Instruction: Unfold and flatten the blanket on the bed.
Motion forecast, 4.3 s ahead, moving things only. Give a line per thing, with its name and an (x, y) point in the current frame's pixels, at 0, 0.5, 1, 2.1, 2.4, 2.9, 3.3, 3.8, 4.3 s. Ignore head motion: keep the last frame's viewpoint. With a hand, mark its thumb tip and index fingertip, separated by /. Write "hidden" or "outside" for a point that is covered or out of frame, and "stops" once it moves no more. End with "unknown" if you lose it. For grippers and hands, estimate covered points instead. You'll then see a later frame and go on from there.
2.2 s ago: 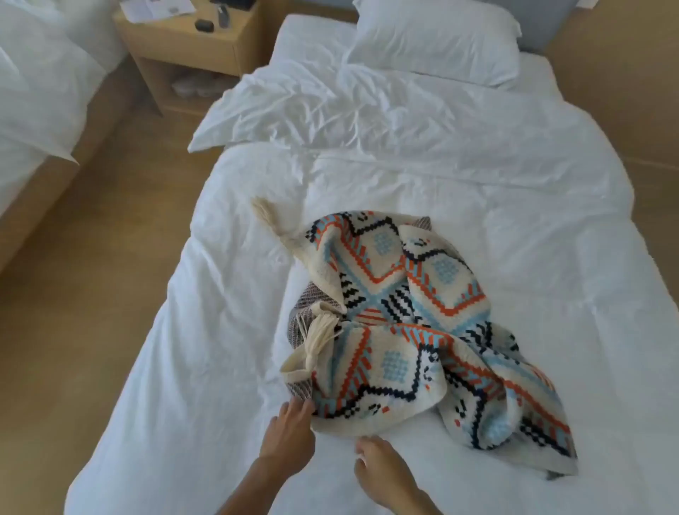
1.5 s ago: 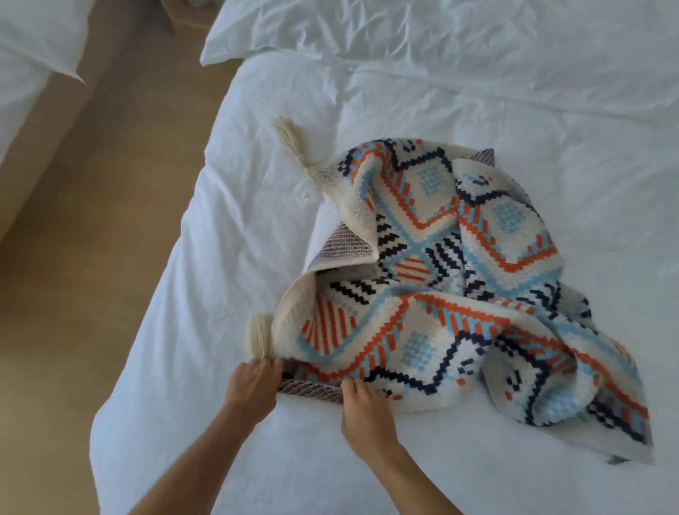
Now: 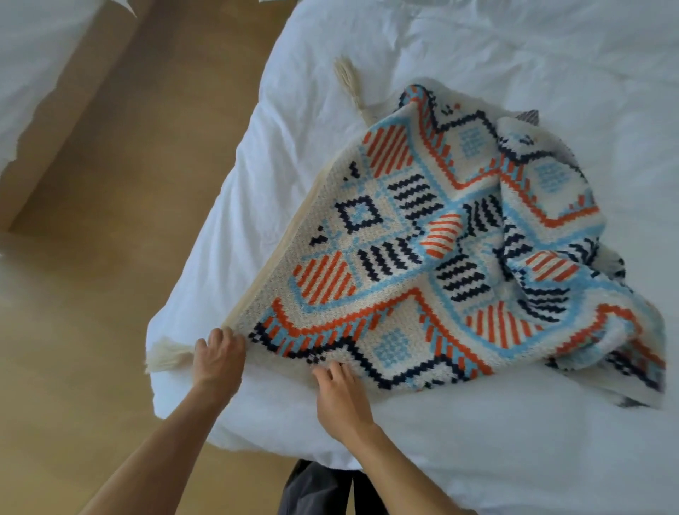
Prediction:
patterned knit blanket with tassels: (467, 255) (483, 257) (507, 252) (506, 254) (505, 261) (523, 270) (536, 279) (527, 275) (526, 271)
left hand: (230, 361)/(235, 339) (433, 391)/(421, 366) (412, 323)/(408, 308) (442, 360)/(431, 363) (461, 411)/(453, 392) (467, 428)/(480, 406) (545, 445)/(541, 427) (559, 417)/(573, 397) (589, 438)/(587, 417)
right hand: (328, 384)/(317, 362) (481, 385)/(476, 370) (508, 358)/(498, 329) (550, 394)/(544, 386) (581, 455)/(573, 443) (572, 458)/(569, 450) (654, 452)/(642, 431) (656, 443)/(657, 445) (672, 477)/(668, 448)

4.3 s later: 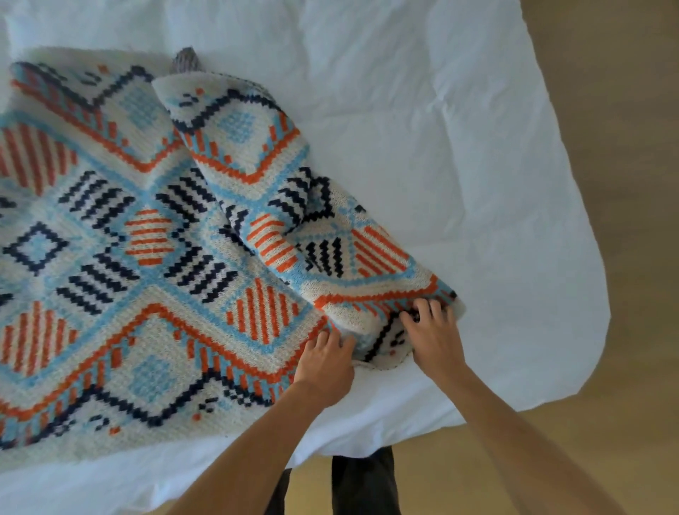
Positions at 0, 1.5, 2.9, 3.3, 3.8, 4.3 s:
patterned knit blanket with tassels: (217, 234) (260, 242) (285, 238) (283, 236) (280, 231) (258, 235)
left hand: (346, 358)/(348, 337) (327, 345)/(324, 341) (447, 348)/(449, 334) (463, 361)/(456, 360) (408, 241)/(410, 220) (338, 275)/(327, 245)
right hand: (425, 351)/(417, 328) (420, 318)/(416, 301) (516, 330)/(509, 339) (512, 337)/(501, 332) (442, 279)/(436, 265) (401, 293)/(401, 289)

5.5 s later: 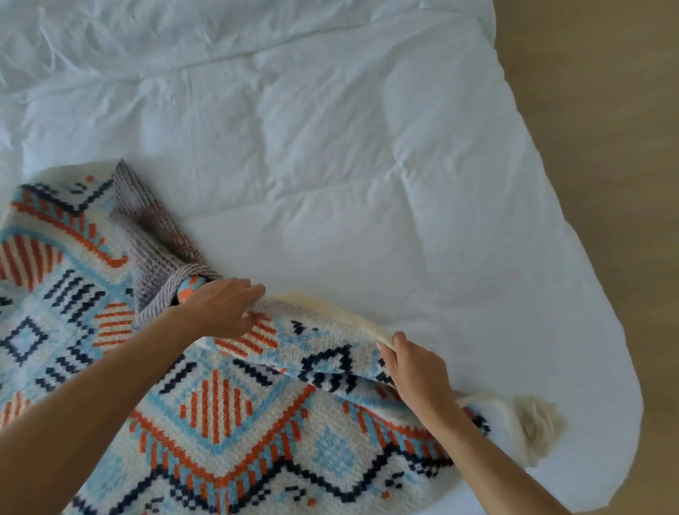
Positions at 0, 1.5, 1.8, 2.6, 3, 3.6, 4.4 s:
patterned knit blanket with tassels: (196, 334) (264, 279) (272, 275) (276, 292) (222, 303) (222, 303) (272, 270)
left hand: (261, 313)/(256, 296) (426, 218)/(427, 215) (451, 217)/(457, 192) (501, 329)/(517, 312) (425, 316)/(432, 298) (286, 277)/(287, 265) (316, 162)/(313, 128)
right hand: (381, 343)/(394, 352) (467, 300)/(473, 302) (504, 299)/(512, 301) (550, 409)/(576, 432) (503, 357)/(512, 339) (380, 240)/(378, 229) (361, 157)/(363, 116)

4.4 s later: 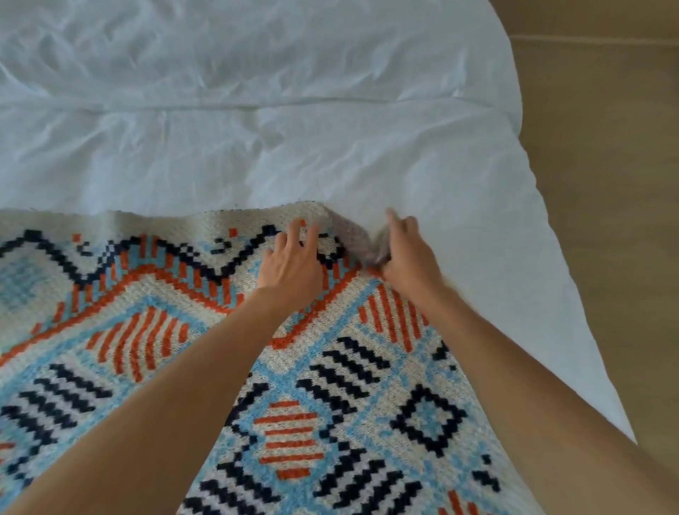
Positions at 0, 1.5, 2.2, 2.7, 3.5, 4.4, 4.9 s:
patterned knit blanket with tassels: (228, 398) (251, 370) (243, 379) (247, 429) (241, 455) (138, 473) outside
left hand: (313, 261)/(315, 218) (316, 217)/(319, 193) (395, 303)/(387, 268) (504, 360)/(490, 348) outside/(532, 482) outside outside
right hand: (371, 262)/(381, 213) (436, 225)/(443, 206) (488, 408)/(503, 394) (544, 462)/(541, 471) outside outside outside

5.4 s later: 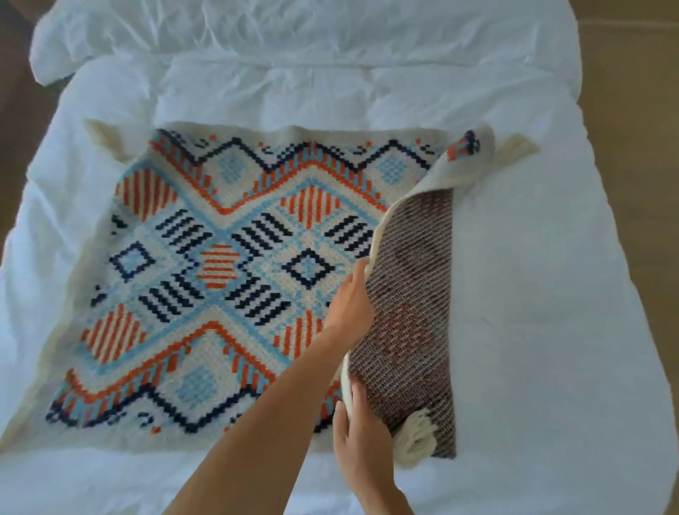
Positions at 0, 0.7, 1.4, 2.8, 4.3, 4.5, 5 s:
patterned knit blanket with tassels: (302, 271) (223, 288) (189, 288) (143, 294) (190, 227) (174, 213) (192, 218)
left hand: (356, 296)/(373, 258) (224, 308)/(244, 285) (144, 315)/(165, 281) (14, 424)/(16, 409) (138, 184)/(137, 188) (86, 135)/(87, 148) (103, 158)/(112, 147)
right hand: (336, 400)/(342, 380) (185, 409)/(209, 376) (101, 411)/(118, 393) (39, 403)/(60, 382) (140, 163)/(143, 158) (106, 132)/(105, 120) (135, 163)/(140, 151)

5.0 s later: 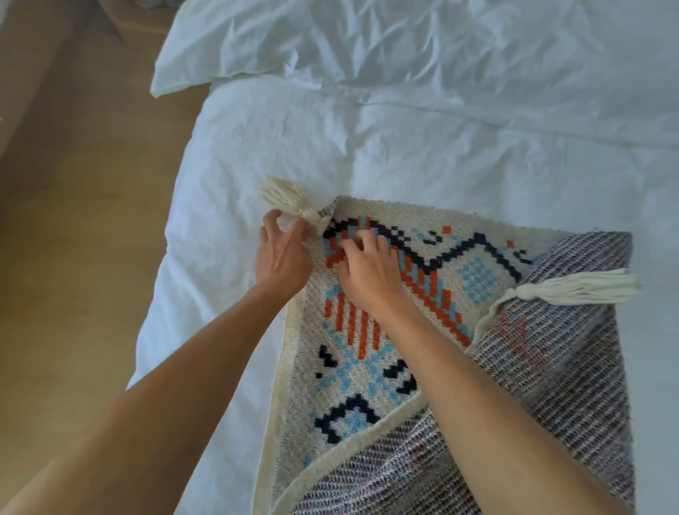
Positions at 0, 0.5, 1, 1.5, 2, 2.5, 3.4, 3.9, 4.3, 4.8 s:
patterned knit blanket with tassels: (462, 377) (452, 369) (447, 368) (444, 401) (448, 399) (452, 379) (461, 429) (461, 464) (457, 480) (455, 498)
left hand: (293, 247)/(303, 229) (313, 218)/(318, 196) (302, 246)/(306, 210) (456, 336)/(452, 329) (415, 310)/(417, 310) (277, 277)/(281, 273) (303, 361)/(291, 372) (290, 444)/(273, 444) outside outside
right hand: (343, 260)/(344, 239) (329, 217)/(326, 191) (340, 242)/(334, 221) (502, 317)/(493, 287) (460, 255)/(458, 250) (307, 206)/(293, 187) (299, 472)/(311, 439) outside/(280, 510) outside outside

